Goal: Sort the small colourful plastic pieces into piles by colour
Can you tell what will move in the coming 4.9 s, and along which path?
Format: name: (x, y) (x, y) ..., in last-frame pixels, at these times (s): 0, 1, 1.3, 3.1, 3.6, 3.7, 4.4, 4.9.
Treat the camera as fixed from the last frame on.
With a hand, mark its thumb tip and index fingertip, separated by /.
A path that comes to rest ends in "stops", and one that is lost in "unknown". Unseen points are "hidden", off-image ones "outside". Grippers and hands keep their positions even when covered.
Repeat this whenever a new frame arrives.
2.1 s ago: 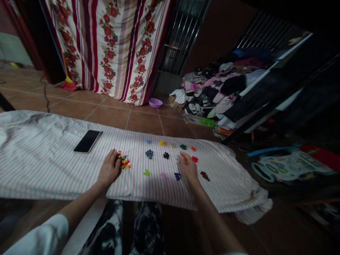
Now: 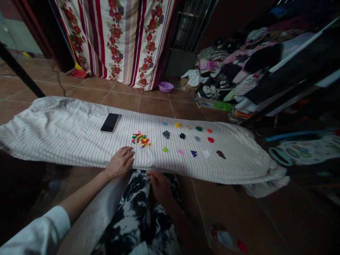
left hand: (133, 158)/(136, 153) (140, 148)/(143, 143) (131, 144)/(133, 140) (133, 145)/(134, 139) (132, 148)/(133, 142) (130, 145)/(131, 140) stops
right hand: (153, 176)/(146, 175) (150, 145)/(144, 141) (154, 146)/(148, 143) (153, 147)/(151, 136) (152, 148)/(147, 139) (151, 147)/(147, 139) (144, 146)/(141, 143) (136, 143)/(135, 142)

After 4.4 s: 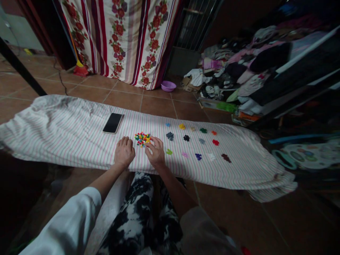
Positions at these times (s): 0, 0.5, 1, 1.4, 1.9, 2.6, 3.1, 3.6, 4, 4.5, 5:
small green plastic piece: hidden hidden hidden hidden (169, 137) (210, 131) (208, 131) (208, 131) hidden hidden hidden
left hand: (132, 146)/(133, 142) (132, 146)/(133, 143) (132, 146)/(133, 143) (132, 146)/(132, 143) (132, 146)/(132, 142) (133, 147)/(133, 143) (134, 147)/(134, 143) (133, 147)/(133, 143) (132, 147)/(133, 143) (132, 147)/(133, 142) (139, 152)/(142, 143)
right hand: (147, 148)/(144, 145) (138, 145)/(137, 144) (137, 145)/(137, 143) (137, 144)/(137, 143) (167, 135)/(165, 133) (213, 134)/(209, 131) (210, 132)/(207, 131) (214, 134)/(210, 132) (199, 132)/(196, 130) (156, 144)/(150, 138) (154, 148)/(149, 141)

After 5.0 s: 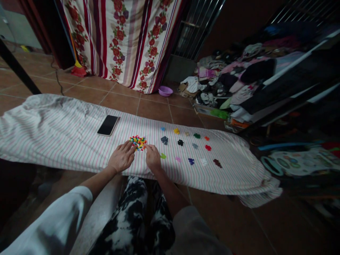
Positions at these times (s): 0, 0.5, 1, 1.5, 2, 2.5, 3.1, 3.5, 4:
right hand: (148, 151)/(143, 144) (148, 152)/(142, 144) (149, 152)/(142, 147) (147, 152)/(141, 145) (148, 152)/(143, 149) (144, 152)/(142, 151) (142, 151)/(141, 150) (144, 150)/(143, 150) (147, 151)/(146, 150)

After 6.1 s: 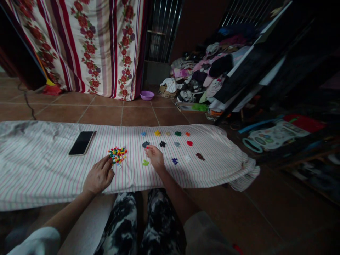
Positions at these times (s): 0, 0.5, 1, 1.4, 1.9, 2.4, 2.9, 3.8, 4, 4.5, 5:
small red plastic piece: (148, 147) (167, 145) (184, 143) (195, 142) (193, 142) (194, 142) (194, 143) hidden hidden hidden hidden

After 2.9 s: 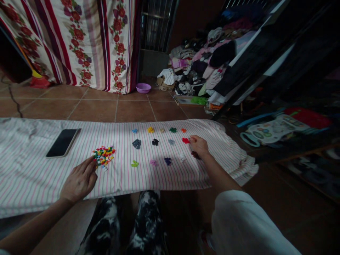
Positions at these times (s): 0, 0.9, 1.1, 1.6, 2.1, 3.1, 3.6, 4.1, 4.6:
small red plastic piece: hidden hidden hidden hidden hidden (115, 149) (115, 150) (145, 145) (188, 141)

